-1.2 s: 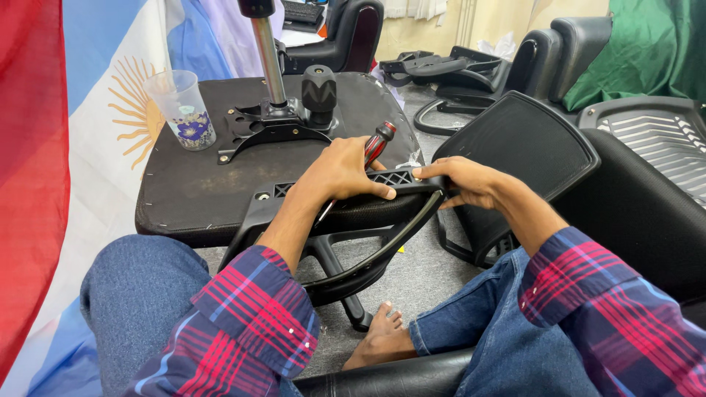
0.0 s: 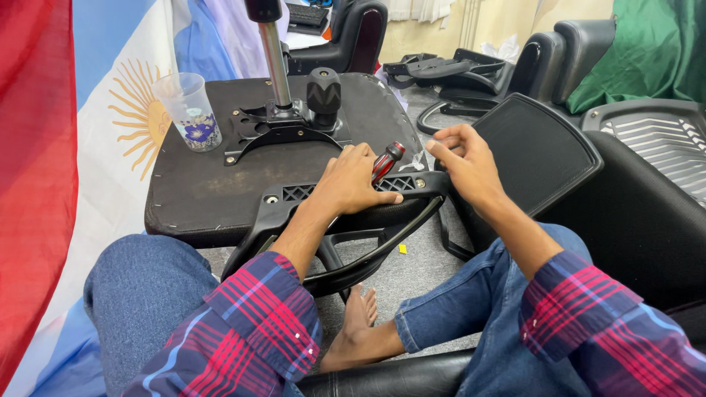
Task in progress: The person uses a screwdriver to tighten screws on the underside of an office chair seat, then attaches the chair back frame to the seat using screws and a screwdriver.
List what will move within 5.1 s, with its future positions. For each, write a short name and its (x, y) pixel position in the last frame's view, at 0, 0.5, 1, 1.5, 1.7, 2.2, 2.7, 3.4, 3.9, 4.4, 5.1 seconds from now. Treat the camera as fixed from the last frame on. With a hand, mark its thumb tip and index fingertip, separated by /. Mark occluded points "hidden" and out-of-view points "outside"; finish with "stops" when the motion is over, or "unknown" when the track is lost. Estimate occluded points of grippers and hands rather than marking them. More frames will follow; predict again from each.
red and black screwdriver: (374, 176) (388, 183) (479, 145) (472, 143) (473, 145) (453, 137) (439, 135) stops
left hand: (398, 205)/(373, 177) (400, 203)/(386, 170) (405, 205)/(396, 172) (404, 201)/(393, 170) (404, 200)/(392, 170) (403, 201)/(394, 169) (397, 198)/(387, 164) (351, 221)/(381, 175) (353, 216)/(381, 172) stops
right hand: (429, 148)/(436, 141) (412, 149)/(410, 158) (521, 111)/(520, 115) (511, 108)/(513, 110) (512, 110)/(513, 111) (475, 120)/(470, 102) (442, 120)/(450, 99) (454, 125)/(443, 103) (456, 119)/(444, 99) (457, 117)/(445, 109) (445, 108)/(457, 97)

